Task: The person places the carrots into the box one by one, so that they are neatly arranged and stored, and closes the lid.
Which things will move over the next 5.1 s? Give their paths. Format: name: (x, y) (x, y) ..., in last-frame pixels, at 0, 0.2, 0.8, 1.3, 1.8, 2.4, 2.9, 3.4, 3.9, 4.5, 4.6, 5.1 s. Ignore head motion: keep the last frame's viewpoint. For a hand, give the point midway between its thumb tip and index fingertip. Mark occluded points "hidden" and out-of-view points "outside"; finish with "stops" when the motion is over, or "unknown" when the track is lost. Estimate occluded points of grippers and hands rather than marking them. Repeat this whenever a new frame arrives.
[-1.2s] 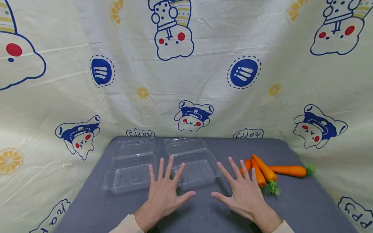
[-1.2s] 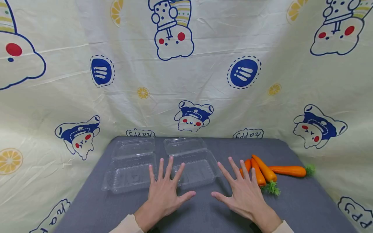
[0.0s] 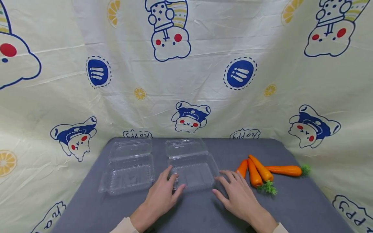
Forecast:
clear plastic clamshell box: (192, 165) (193, 167) (195, 174) (197, 175) stops
orange carrot with green top: (242, 170) (242, 170) (242, 170) (242, 170) (242, 170) (242, 170) (240, 170) (237, 169) (235, 170) (231, 166) (231, 164) (225, 155)
right hand: (219, 184) (220, 188) (224, 198) (226, 200) (228, 192) (241, 170) (240, 169) (237, 172) (237, 171) (235, 165) (235, 162) (231, 154)

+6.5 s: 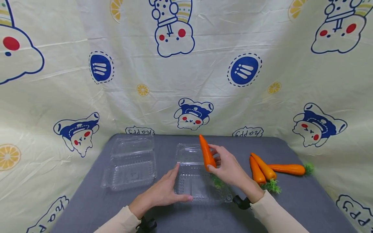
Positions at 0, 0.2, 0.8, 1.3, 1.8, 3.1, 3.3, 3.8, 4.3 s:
orange carrot with green top: (207, 154) (205, 158) (201, 168) (198, 175) stops
right hand: (214, 155) (211, 160) (211, 170) (211, 175) (211, 174) (224, 166) (227, 165) (237, 164) (247, 164)

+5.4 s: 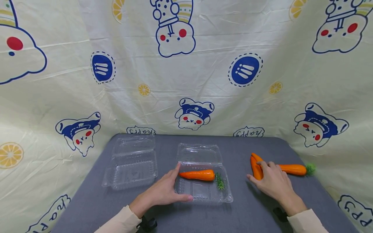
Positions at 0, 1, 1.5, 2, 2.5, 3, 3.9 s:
orange carrot with green top: (256, 170) (252, 170) (250, 170) (249, 170) (248, 168) (241, 161) (225, 152)
right hand: (258, 169) (255, 170) (255, 170) (255, 171) (253, 169) (247, 163) (230, 155)

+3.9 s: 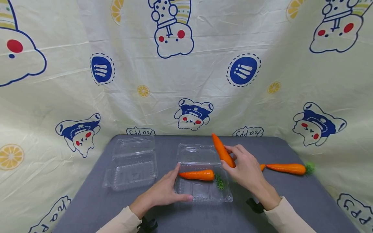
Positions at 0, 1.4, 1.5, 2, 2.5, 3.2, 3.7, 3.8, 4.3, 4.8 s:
orange carrot with green top: (224, 152) (198, 176) (198, 176) (196, 184) (196, 187) stops
lighter orange carrot with green top: (262, 168) (262, 168) (262, 168) (262, 168) (262, 168) (262, 168) (262, 168) (262, 168) (251, 166) (248, 164)
right hand: (229, 154) (204, 176) (204, 177) (206, 185) (205, 188) (205, 179) (216, 162) (219, 159) (227, 157) (226, 159)

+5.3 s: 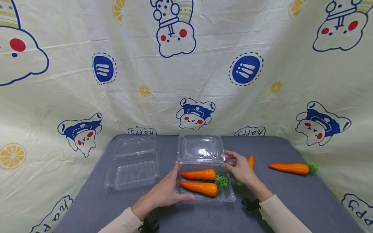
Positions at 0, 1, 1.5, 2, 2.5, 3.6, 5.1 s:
clear plastic clamshell box: (203, 170) (204, 170) (204, 180) (205, 181) (205, 183) (204, 182) (203, 179)
left hand: (192, 176) (185, 159) (184, 167) (185, 169) (186, 175) (186, 186) (185, 187)
right hand: (229, 157) (230, 161) (233, 164) (231, 165) (233, 167) (238, 186) (234, 197)

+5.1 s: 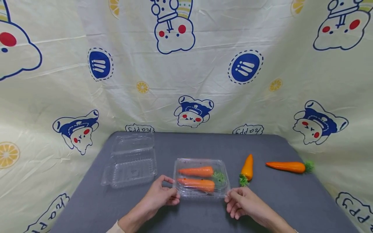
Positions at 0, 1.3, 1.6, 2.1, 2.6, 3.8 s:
clear plastic clamshell box: (201, 178) (201, 177) (201, 178) (201, 176) (201, 174) (201, 153)
orange carrot with green top: (198, 172) (198, 172) (198, 172) (198, 172) (198, 172) (200, 149)
orange carrot with green top: (198, 184) (198, 184) (198, 184) (198, 184) (198, 184) (200, 159)
left hand: (183, 186) (182, 187) (183, 187) (184, 183) (184, 181) (182, 175)
right hand: (231, 196) (231, 193) (232, 191) (234, 183) (215, 184) (213, 157)

